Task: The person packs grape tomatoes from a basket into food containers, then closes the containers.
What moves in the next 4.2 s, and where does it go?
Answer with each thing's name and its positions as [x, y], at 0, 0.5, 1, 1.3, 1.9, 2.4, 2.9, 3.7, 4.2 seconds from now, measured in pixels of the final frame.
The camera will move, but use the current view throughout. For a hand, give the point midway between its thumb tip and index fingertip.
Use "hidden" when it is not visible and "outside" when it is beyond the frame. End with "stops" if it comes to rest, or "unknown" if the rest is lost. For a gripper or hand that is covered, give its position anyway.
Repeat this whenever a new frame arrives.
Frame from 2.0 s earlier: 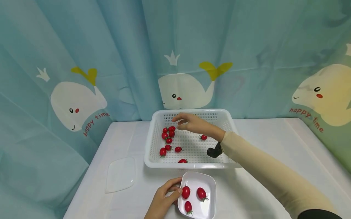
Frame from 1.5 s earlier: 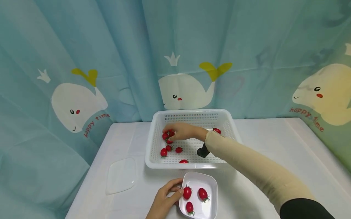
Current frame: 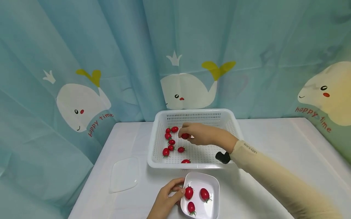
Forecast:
red grape tomato: [185, 136] [196, 148] [200, 155] [199, 165] [199, 178] [198, 187] [196, 192] [196, 194] [199, 198]
right hand: [184, 141] [194, 152] [199, 159] [199, 169] [199, 182] [197, 192] [196, 197] [196, 198] [198, 200]

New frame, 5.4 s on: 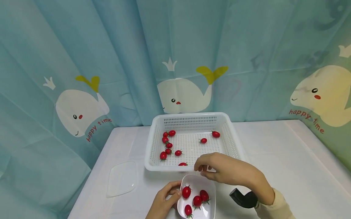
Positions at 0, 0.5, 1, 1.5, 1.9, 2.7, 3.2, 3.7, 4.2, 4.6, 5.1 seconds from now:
red grape tomato: [216, 134] [216, 134] [216, 134] [216, 134] [216, 134] [214, 134] [213, 140] [213, 145] [214, 145] [211, 148] [208, 155]
right hand: [199, 176] [205, 151] [219, 128] [215, 130] [210, 134] [208, 133] [209, 142] [209, 145] [210, 144] [208, 147] [206, 153]

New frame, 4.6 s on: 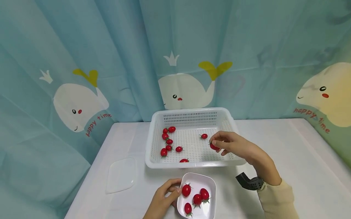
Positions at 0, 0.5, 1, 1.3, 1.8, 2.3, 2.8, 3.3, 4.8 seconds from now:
red grape tomato: [215, 145] [212, 152] [204, 169] [201, 181] [199, 192] [198, 196] [189, 204] stops
right hand: [211, 144] [210, 151] [201, 168] [196, 180] [194, 192] [194, 196] [194, 195] [185, 181] [176, 154]

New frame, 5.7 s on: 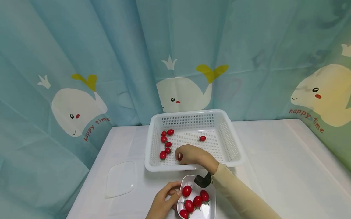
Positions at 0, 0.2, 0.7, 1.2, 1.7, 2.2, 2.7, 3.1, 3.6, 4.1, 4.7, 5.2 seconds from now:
small red grape tomato: [180, 157] [181, 157] [183, 150] [186, 156] [187, 171] [187, 190] [190, 194] [198, 199] stops
right hand: [179, 164] [180, 164] [179, 156] [182, 159] [184, 177] [186, 195] [188, 196] [187, 195] [180, 187] [179, 173] [186, 155] [203, 144]

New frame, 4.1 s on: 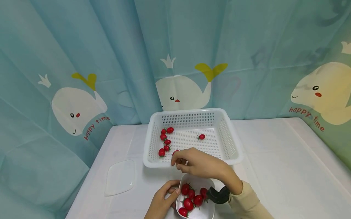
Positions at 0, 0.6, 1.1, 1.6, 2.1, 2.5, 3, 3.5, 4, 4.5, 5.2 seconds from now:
small red grape tomato: [202, 137] [202, 137] [202, 137] [202, 137] [202, 137] [202, 137] [202, 137] [204, 139] [207, 142] [206, 156] [211, 155]
right hand: [175, 169] [183, 152] [201, 142] [203, 144] [203, 144] [201, 142] [202, 136] [202, 140] [207, 143] [201, 151] [206, 162]

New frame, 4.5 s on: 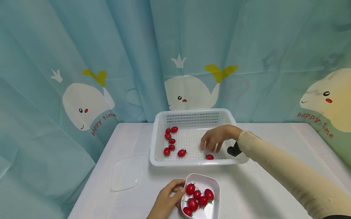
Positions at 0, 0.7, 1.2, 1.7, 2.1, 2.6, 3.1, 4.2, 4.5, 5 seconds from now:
small red grape tomato: [210, 157] [214, 155] [219, 154] [221, 164] [219, 172] [217, 176] [213, 179] [204, 191] stops
right hand: [205, 151] [209, 162] [214, 155] [217, 165] [215, 173] [213, 178] [209, 183] [203, 191] [199, 181] [189, 157]

